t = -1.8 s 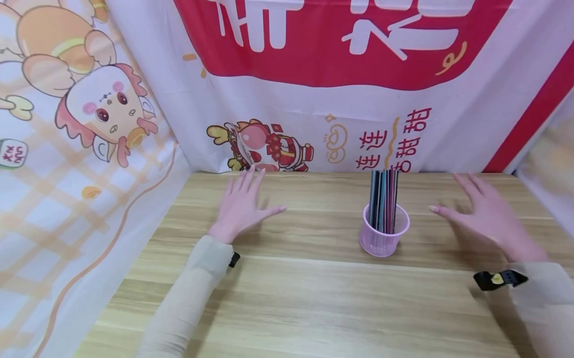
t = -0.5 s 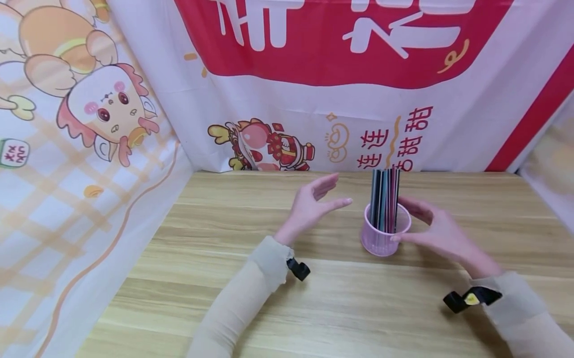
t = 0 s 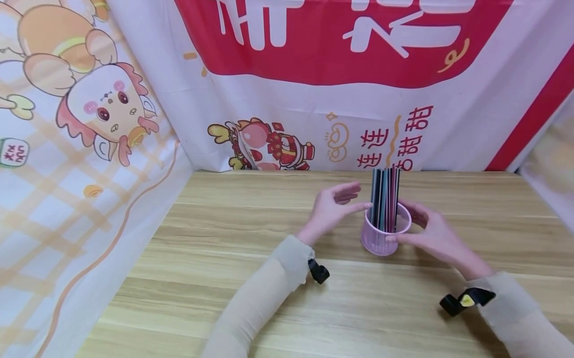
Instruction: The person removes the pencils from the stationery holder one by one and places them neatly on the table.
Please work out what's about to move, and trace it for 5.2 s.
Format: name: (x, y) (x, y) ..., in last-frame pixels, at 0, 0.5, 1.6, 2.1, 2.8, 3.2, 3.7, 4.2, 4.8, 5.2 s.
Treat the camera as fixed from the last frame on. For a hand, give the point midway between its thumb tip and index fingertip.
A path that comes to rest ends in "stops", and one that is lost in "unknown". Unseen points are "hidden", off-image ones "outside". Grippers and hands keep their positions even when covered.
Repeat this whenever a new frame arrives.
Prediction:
gray-green pencil: hidden (373, 203) (367, 180) (347, 162) (347, 194) (346, 224) (347, 231) (348, 235) stops
left hand: (360, 193) (369, 199) (363, 173) (342, 156) (342, 185) (342, 207) (341, 216) (342, 218) (343, 219) (342, 214)

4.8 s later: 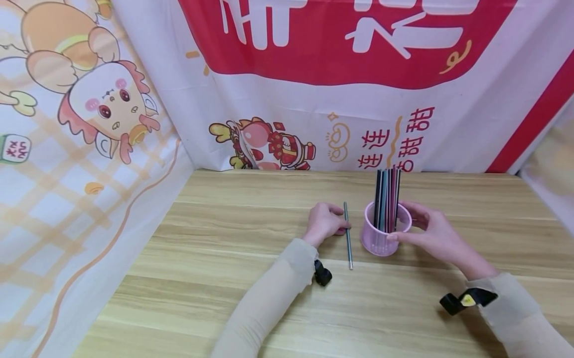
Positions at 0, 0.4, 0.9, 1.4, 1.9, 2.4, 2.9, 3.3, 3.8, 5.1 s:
black pencil: hidden hidden hidden hidden (377, 202) (379, 203) (376, 204) (377, 199) (373, 190) (347, 174)
left hand: (343, 219) (343, 214) (360, 192) (371, 195) (373, 197) (374, 198) (373, 196) (372, 192) (369, 182) (342, 166)

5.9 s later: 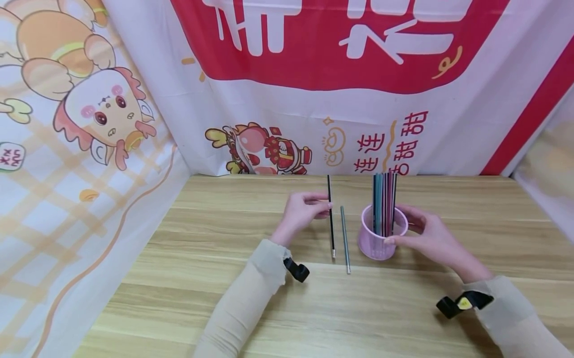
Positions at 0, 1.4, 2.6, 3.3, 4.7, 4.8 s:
black pencil: (331, 216) (332, 237) (334, 240) (334, 244) stops
left hand: (327, 200) (328, 222) (329, 221) (326, 216) (367, 201) (367, 201)

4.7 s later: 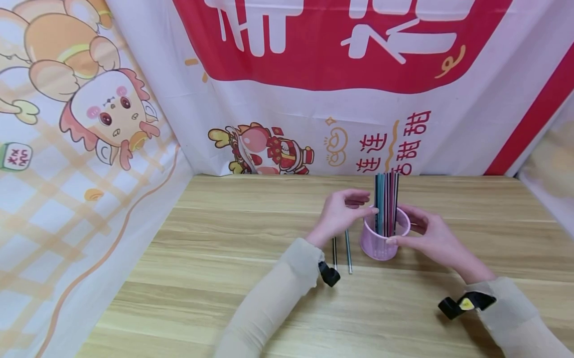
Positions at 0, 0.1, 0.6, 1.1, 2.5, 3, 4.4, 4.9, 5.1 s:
black pencil with white lettering: hidden hidden hidden (377, 207) (360, 188) (347, 178) (321, 217) (323, 231) (323, 233)
left hand: (368, 201) (369, 201) (372, 202) (372, 201) (350, 176) (338, 167) (317, 200) (319, 213) (320, 215)

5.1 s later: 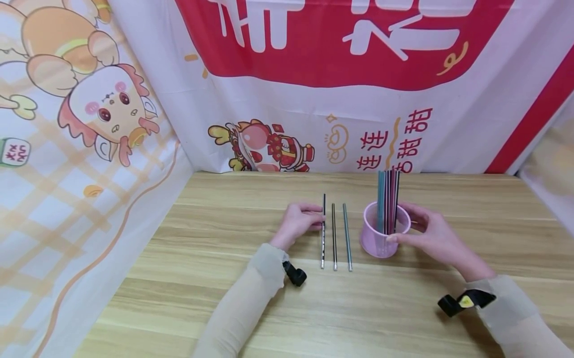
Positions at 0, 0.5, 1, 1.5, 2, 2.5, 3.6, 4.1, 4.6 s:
left hand: (320, 213) (321, 219) (321, 219) (321, 219) (321, 220) (321, 218) (367, 195) (376, 199) (374, 200)

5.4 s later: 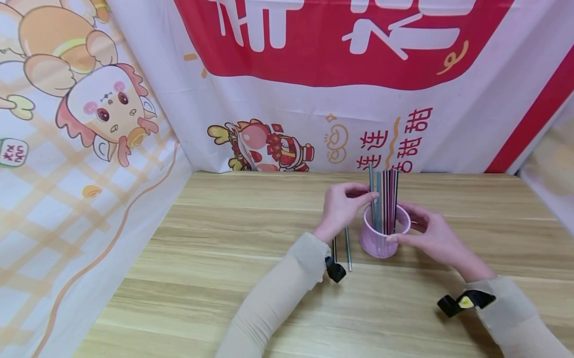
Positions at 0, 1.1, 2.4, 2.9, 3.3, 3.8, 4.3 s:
light blue pencil: (372, 198) (351, 169) (314, 193) (314, 218) (315, 226) (314, 232) (314, 235)
left hand: (370, 191) (344, 163) (311, 182) (311, 203) (312, 211) (312, 217) (313, 219)

